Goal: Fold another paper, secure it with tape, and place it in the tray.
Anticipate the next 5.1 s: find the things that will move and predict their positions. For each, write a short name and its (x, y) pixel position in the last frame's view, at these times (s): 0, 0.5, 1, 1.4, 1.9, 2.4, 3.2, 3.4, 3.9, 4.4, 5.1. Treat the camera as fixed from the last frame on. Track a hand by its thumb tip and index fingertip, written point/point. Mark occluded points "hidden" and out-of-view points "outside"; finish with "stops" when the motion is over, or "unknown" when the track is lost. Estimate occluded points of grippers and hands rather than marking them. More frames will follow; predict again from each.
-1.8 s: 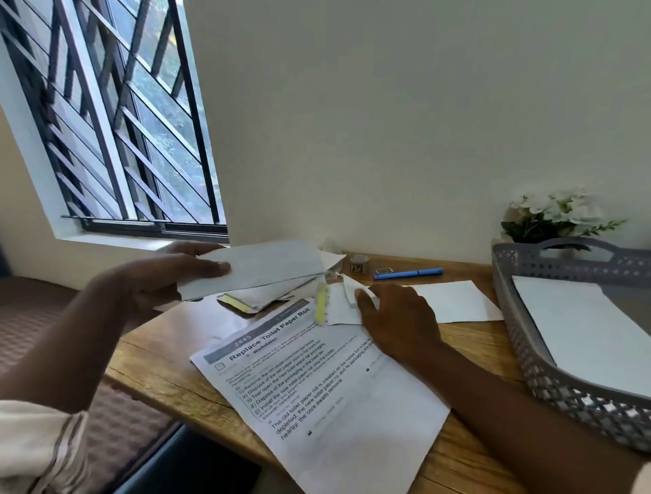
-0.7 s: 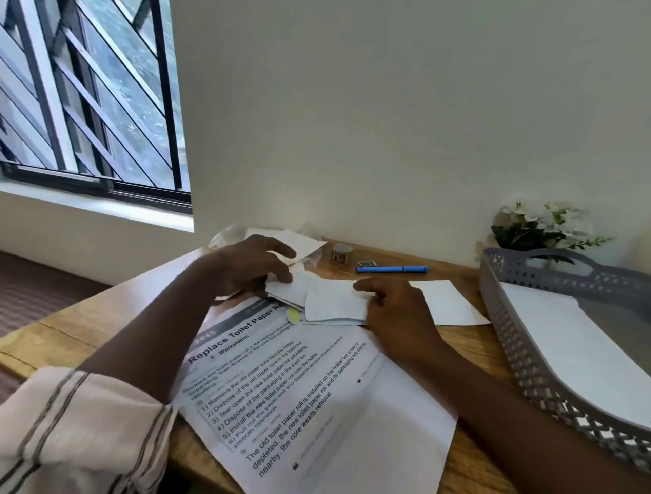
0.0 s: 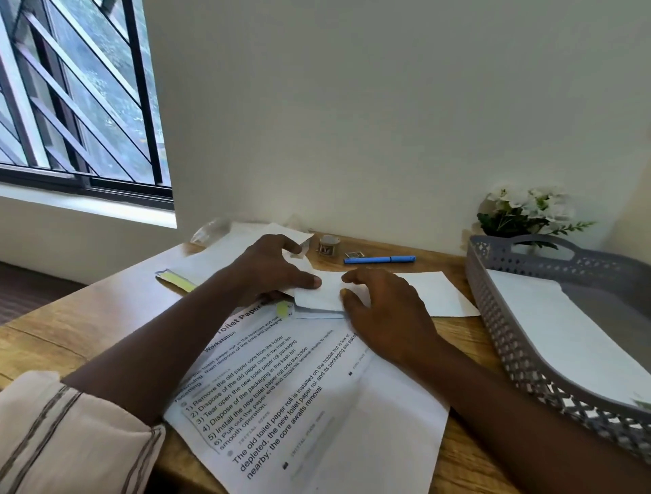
white envelope with yellow flap strip: (395, 292) (388, 290) (382, 294) (392, 292) (388, 291) (396, 295) (388, 296) (388, 294) (389, 292) (321, 263) (337, 280)
left hand: (323, 282)/(301, 253) (311, 279)/(302, 249) (279, 267)/(272, 248) (287, 279)/(272, 254) (273, 272)/(290, 245) (288, 279)/(303, 250) (311, 296)/(307, 278) (309, 280)/(301, 274) (307, 275)/(298, 249) (259, 269)/(262, 260) (303, 275)/(303, 271)
right hand: (344, 288)/(346, 271) (328, 298)/(328, 277) (325, 299)/(326, 287) (306, 284)/(322, 290) (304, 290)/(301, 272) (307, 291)/(308, 267) (311, 288)/(313, 265) (328, 288)/(320, 263) (325, 282)/(326, 251) (341, 255)/(340, 222) (359, 277)/(367, 270)

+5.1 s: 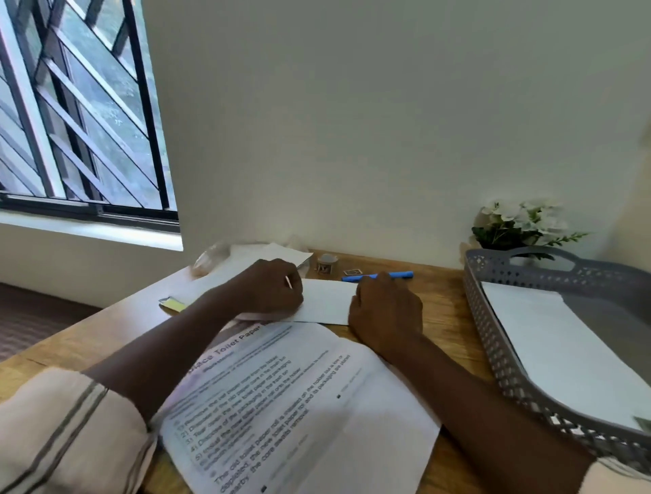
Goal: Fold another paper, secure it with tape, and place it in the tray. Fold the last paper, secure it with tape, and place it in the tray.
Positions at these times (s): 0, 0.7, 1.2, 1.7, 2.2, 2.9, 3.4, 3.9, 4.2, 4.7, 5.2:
white envelope with yellow flap strip: (328, 303) (343, 305) (343, 305) (343, 305) (343, 305) (343, 305) (343, 305) (353, 306) (337, 319) (416, 236) (574, 361)
small stamp with clear tape: (352, 272) (357, 267) (358, 234) (372, 279) (380, 289) (379, 294) (382, 294) (384, 291) hidden hidden hidden
blue pen: (377, 276) (377, 276) (377, 276) (377, 276) (377, 276) (377, 276) (377, 276) (359, 267) stops
left hand: (300, 296)/(300, 292) (341, 270)/(356, 270) (348, 232)/(349, 234) (366, 275)/(369, 272) (365, 292)/(371, 285) (381, 292)/(381, 289) (379, 291)/(374, 280) (380, 295)/(348, 266) (378, 286)/(357, 262) (417, 284)/(417, 234) (413, 323)/(421, 293)
right hand: (355, 295)/(363, 289) (348, 301)/(359, 277) (355, 296)/(360, 281) (380, 278)/(379, 274) (389, 285)/(390, 281) (384, 290)/(389, 283) (379, 300)/(400, 290) (381, 295)/(400, 277) (381, 288)/(406, 260) (494, 204)/(490, 190) outside

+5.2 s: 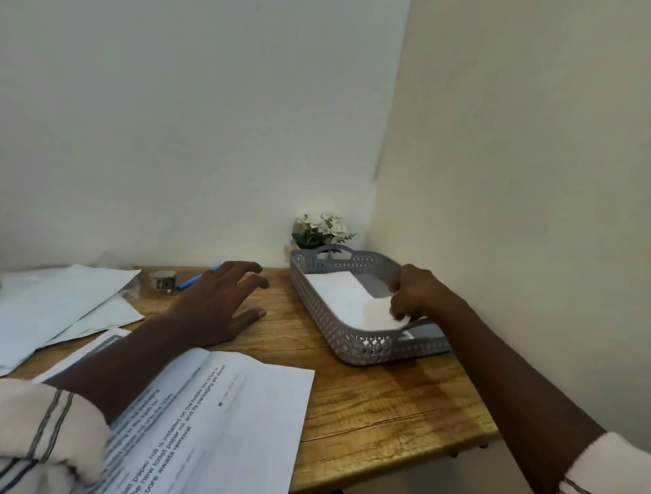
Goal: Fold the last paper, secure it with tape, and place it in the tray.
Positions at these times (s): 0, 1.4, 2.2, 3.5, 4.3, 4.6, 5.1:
printed instruction sheet: (193, 418) (144, 421) (142, 407) (167, 377) (169, 342) (168, 342) (144, 344)
white envelope with yellow flap strip: (49, 306) (49, 306) (49, 306) (49, 306) (49, 306) (49, 306) (80, 294)
left hand: (262, 311)/(264, 287) (77, 381)/(16, 339) (146, 345)/(133, 338) (177, 354)/(170, 325) (190, 347)/(188, 329) (166, 369)/(146, 330) (54, 334)/(26, 333)
right hand: (397, 316)/(397, 296) (170, 355)/(186, 339) (165, 364)/(154, 331) (197, 331)/(196, 305) (184, 337)/(184, 339) (191, 345)/(181, 316) (187, 346)/(181, 319)

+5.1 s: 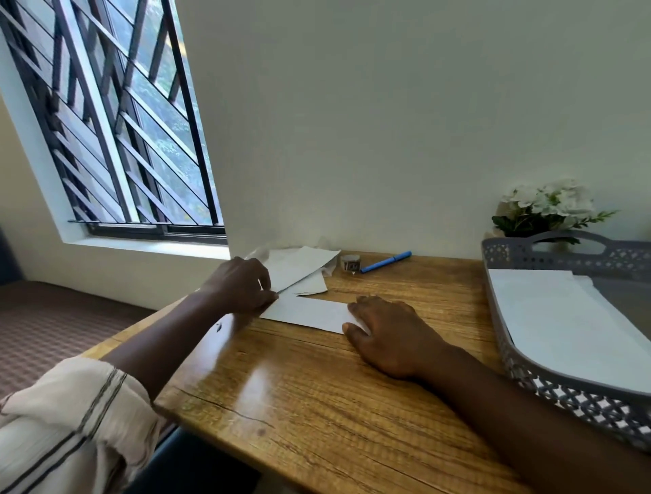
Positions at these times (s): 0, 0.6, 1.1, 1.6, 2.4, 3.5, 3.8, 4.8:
printed instruction sheet: (313, 314) (313, 314) (314, 325) (261, 300) (291, 320) (319, 317) (313, 314) (292, 303)
white envelope with yellow flap strip: (287, 268) (416, 286) (393, 289) (382, 289) (386, 283) (387, 277) (387, 279) (367, 292)
left hand: (275, 293)/(264, 290) (357, 293)/(363, 286) (334, 325)/(328, 283) (273, 270)/(264, 288) (307, 304)/(293, 308) (342, 291)/(320, 295) (304, 305)/(315, 265) (292, 290)/(285, 271)
right hand: (342, 325)/(347, 299) (361, 309)/(355, 272) (356, 298)/(384, 297) (340, 303)/(359, 296) (353, 294)/(360, 292) (354, 292)/(359, 288) (357, 296)/(369, 279) (338, 296)/(355, 278)

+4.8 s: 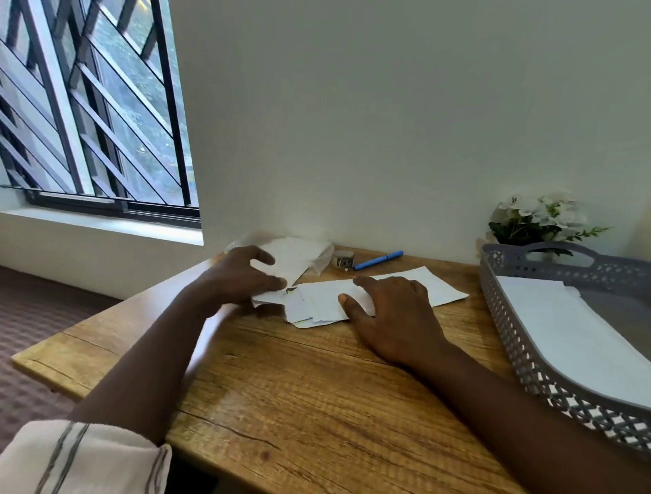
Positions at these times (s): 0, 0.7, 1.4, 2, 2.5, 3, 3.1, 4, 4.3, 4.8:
printed instruction sheet: (285, 299) (281, 296) (299, 298) (296, 310) hidden hidden hidden hidden hidden hidden
white envelope with yellow flap strip: (376, 293) (372, 295) (385, 287) (383, 290) (366, 304) (361, 310) (360, 310) (364, 309) (364, 310) (355, 311)
left hand: (285, 285)/(277, 264) (280, 281)/(276, 268) (305, 283)/(301, 275) (332, 274)/(305, 266) (314, 286)/(290, 256) (314, 290)/(294, 250) (310, 292)/(300, 249) (279, 261)/(266, 251) (280, 288)/(279, 267) (292, 291)/(262, 281)
right hand: (340, 295)/(355, 277) (329, 308)/(349, 283) (334, 309)/(335, 299) (347, 290)/(355, 272) (334, 298)/(339, 281) (333, 305)/(337, 299) (332, 305)/(336, 300) (335, 310)/(339, 296) stops

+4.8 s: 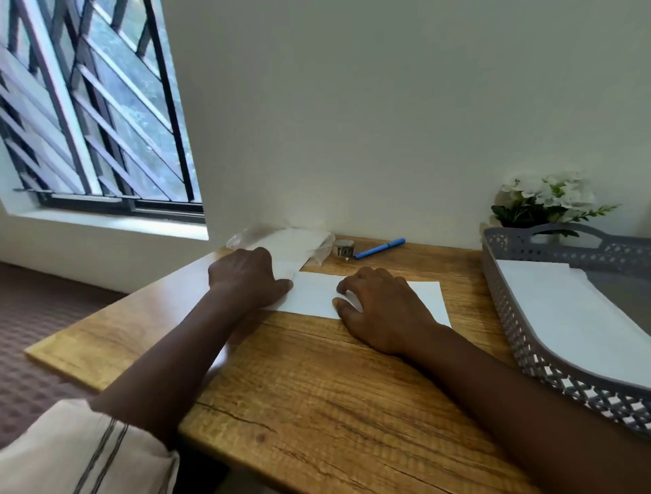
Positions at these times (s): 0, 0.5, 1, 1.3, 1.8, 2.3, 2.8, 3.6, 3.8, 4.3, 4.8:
white envelope with yellow flap strip: (346, 297) (337, 303) (293, 286) (316, 298) (342, 287) stops
small stamp with clear tape: (345, 251) (345, 251) (345, 251) (345, 251) (348, 247) (381, 256) (384, 256) (402, 253) (402, 256) (393, 258) (388, 260)
left hand: (291, 281)/(262, 273) (290, 286)/(278, 287) (252, 295)/(271, 284) (250, 281)/(282, 281) (340, 249)/(336, 246) (376, 257)/(376, 256) (366, 260)/(365, 257) (388, 271)/(391, 244) (393, 272)/(395, 258) (384, 258)/(386, 256) (355, 255)/(351, 257)
right hand: (334, 299)/(336, 284) (342, 300)/(378, 274) (341, 302)/(352, 288) (339, 302)/(347, 301) (344, 295)/(347, 287) (381, 264)/(388, 243) (407, 252)/(405, 253) (416, 255)/(406, 263) (412, 258)/(403, 270) (396, 257)/(392, 257) (400, 259)/(398, 259)

